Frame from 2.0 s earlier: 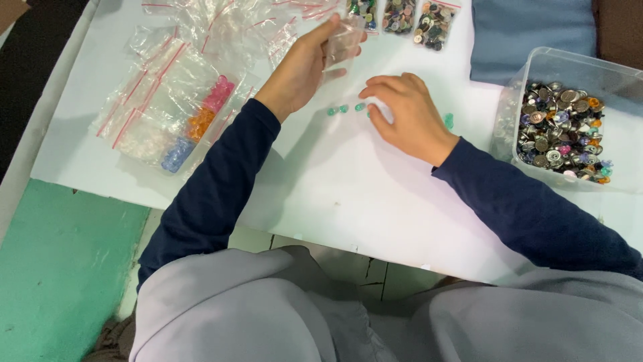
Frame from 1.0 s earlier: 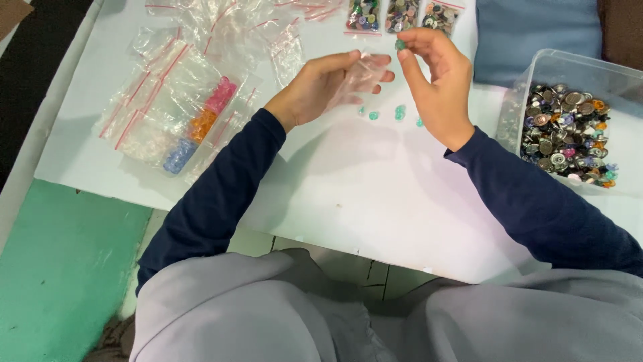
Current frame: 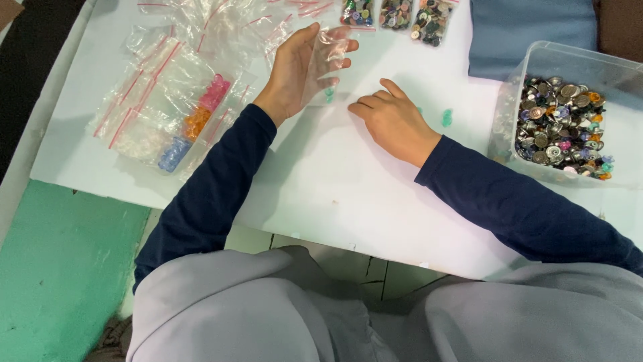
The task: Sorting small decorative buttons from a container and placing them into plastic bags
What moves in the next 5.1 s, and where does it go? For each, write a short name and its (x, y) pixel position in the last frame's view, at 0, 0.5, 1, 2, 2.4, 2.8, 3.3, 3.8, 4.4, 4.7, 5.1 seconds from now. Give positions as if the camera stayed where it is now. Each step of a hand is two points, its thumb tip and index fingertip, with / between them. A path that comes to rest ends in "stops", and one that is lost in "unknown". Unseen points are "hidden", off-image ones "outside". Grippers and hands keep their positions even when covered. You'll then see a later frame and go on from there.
small clear zip bag: (327, 64) (350, 86) (340, 74) (366, 102) (368, 100) (365, 89) (368, 89) (369, 108) (379, 74) (381, 77) (385, 96)
teal buttons: (329, 95) (344, 112) hidden hidden hidden hidden hidden hidden hidden hidden hidden
teal buttons: (362, 96) (370, 61) hidden hidden hidden hidden hidden hidden hidden hidden hidden
teal buttons: (394, 108) (394, 108) (394, 108) (383, 69) hidden hidden hidden hidden hidden hidden hidden
left hand: (317, 24)/(349, 31) (349, 58)/(367, 66) (333, 36)/(363, 44) (365, 76)/(386, 83) (366, 72)/(386, 85) (356, 50)/(391, 58) (360, 53)/(393, 62) (371, 85)/(392, 87) (374, 38)/(407, 49) (377, 43)/(411, 53) (389, 68)/(407, 77)
right hand: (373, 114)/(353, 109) (374, 67)/(365, 56) (386, 107)/(383, 89) (378, 74)/(376, 69) (382, 77)/(376, 70) (423, 109)/(414, 92) (419, 126)/(410, 118) (389, 84)/(380, 64) (452, 126)/(440, 98) (454, 120)/(429, 115) (408, 73)/(399, 61)

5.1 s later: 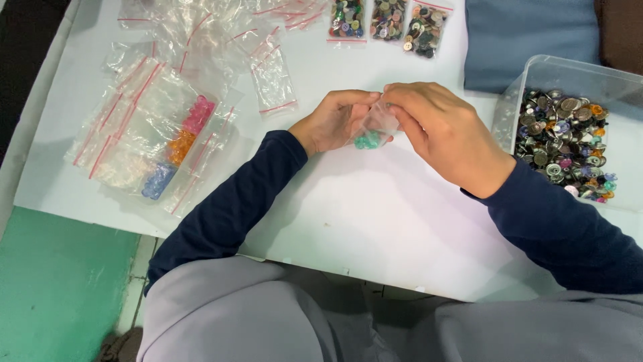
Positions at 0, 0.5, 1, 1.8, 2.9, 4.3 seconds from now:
small clear zip bag: (374, 125) (370, 100) (390, 91) (402, 85) (407, 90) (416, 92)
left hand: (378, 97)/(397, 105) (361, 68)/(399, 71) (358, 58)/(396, 67) (391, 116)/(393, 100) (397, 114)/(392, 101) (399, 119)/(394, 113)
right hand: (395, 110)/(386, 99) (400, 112)/(415, 73) (392, 102)/(389, 108) (405, 102)/(403, 96) (404, 111)/(410, 95) (403, 109)/(416, 93)

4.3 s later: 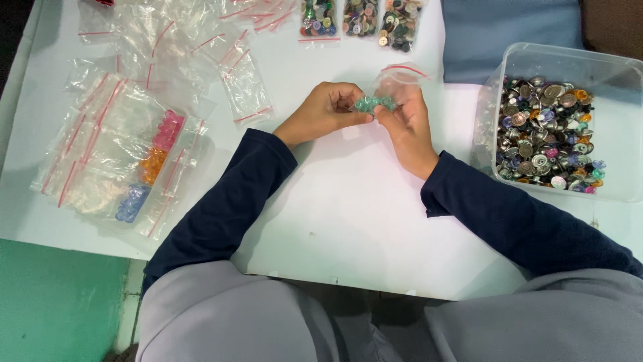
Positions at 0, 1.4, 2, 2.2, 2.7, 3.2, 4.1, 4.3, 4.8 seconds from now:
left hand: (373, 119)/(369, 113) (360, 109)/(364, 103) (358, 99)/(366, 97) (357, 99)/(363, 96) (361, 102)/(361, 97) (359, 103)/(360, 98) (363, 107)/(365, 105) (366, 103)/(369, 105) (367, 117)/(361, 110)
right hand: (377, 108)/(388, 91) (374, 106)/(383, 91) (368, 105)/(381, 77) (368, 113)/(384, 87) (359, 117)/(381, 83) (370, 113)/(385, 84) (375, 106)/(389, 84) stops

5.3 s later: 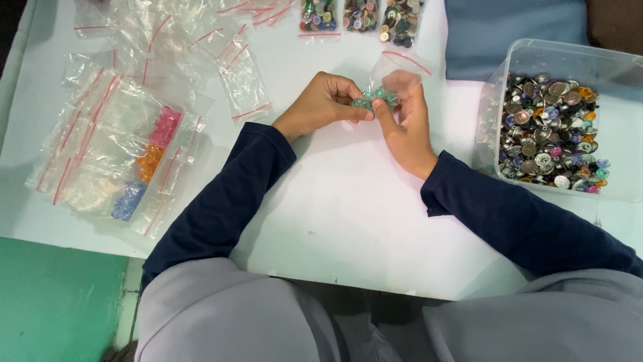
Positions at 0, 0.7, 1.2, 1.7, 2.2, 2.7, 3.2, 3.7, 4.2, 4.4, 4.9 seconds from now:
small clear zip bag: (389, 82) (396, 78) (377, 66) (374, 56) (376, 66) (375, 82) (379, 76) (374, 80) (370, 77) (376, 74) (374, 73)
left hand: (374, 120)/(368, 111) (374, 111)/(371, 95) (363, 86)/(357, 80) (365, 89)/(360, 86) (367, 97)/(362, 90) (379, 117)/(373, 102) (378, 106)/(372, 97) (375, 113)/(367, 104) (378, 111)/(366, 107) (379, 111)/(366, 106) (378, 109)/(369, 102)
right hand: (379, 101)/(391, 82) (381, 101)/(393, 78) (391, 95)/(393, 82) (391, 84)/(382, 86) (390, 90)/(385, 84) (380, 93)/(377, 96) (386, 89)/(375, 88) (380, 94)/(372, 94) (382, 93)/(378, 89) (384, 94)/(379, 94) (383, 98)/(381, 96)

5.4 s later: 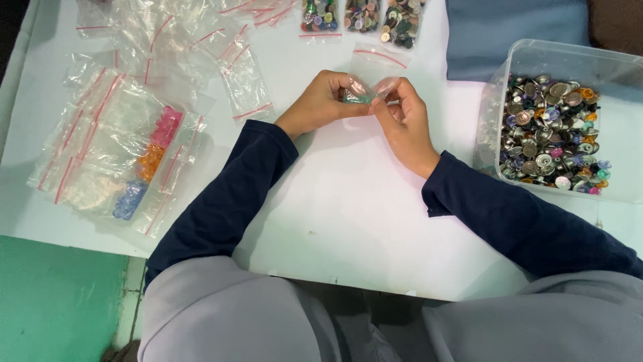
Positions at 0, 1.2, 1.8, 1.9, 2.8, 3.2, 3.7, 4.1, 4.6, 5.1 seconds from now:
small clear zip bag: (373, 78) (381, 76) (371, 86) (370, 86) (383, 83) (381, 82) (381, 82) (374, 88) (367, 98) (353, 126)
left hand: (380, 110)/(369, 104) (374, 103)/(370, 92) (370, 98)/(369, 100) (373, 100)/(370, 99) (370, 100)/(368, 100) (371, 96)/(359, 101) (369, 94)/(358, 102) (364, 86)/(357, 96) (354, 69)/(357, 82) (336, 103)/(348, 116)
right hand: (375, 98)/(376, 95) (384, 93)/(385, 89) (385, 93)/(385, 88) (384, 93)/(386, 85) (387, 92)/(392, 84) (381, 98)/(384, 87) (398, 95)/(393, 89) (387, 102)/(387, 88) (383, 109)/(380, 93) (374, 96)/(367, 110)

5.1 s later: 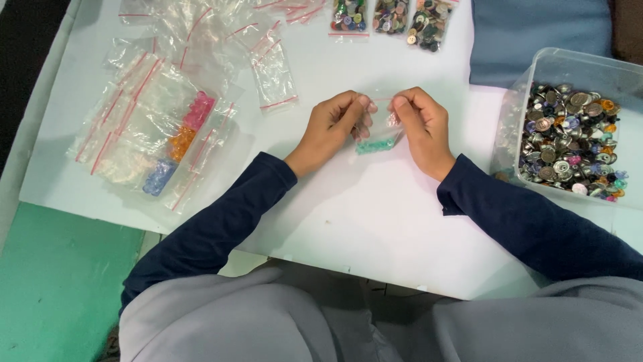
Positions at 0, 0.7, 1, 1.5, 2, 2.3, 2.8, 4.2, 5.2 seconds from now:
small clear zip bag: (377, 124) (272, 148) (198, 134) (144, 126) (159, 132) (164, 134) (179, 126) (169, 135) (169, 135)
left hand: (363, 100)/(373, 113) (234, 131)/(259, 136) (135, 130)/(176, 121) (136, 129)/(128, 141) (152, 141)/(118, 124) (161, 138)/(117, 114) (189, 140)/(167, 137) (357, 156)/(350, 140) (548, 163)/(590, 145)
right hand: (400, 96)/(392, 109) (289, 115)/(276, 118) (225, 131)/(226, 133) (158, 114)/(147, 100) (177, 121)/(161, 106) (193, 106)/(163, 101) (206, 119)/(186, 129) (359, 150)/(356, 128) (571, 179)/(565, 157)

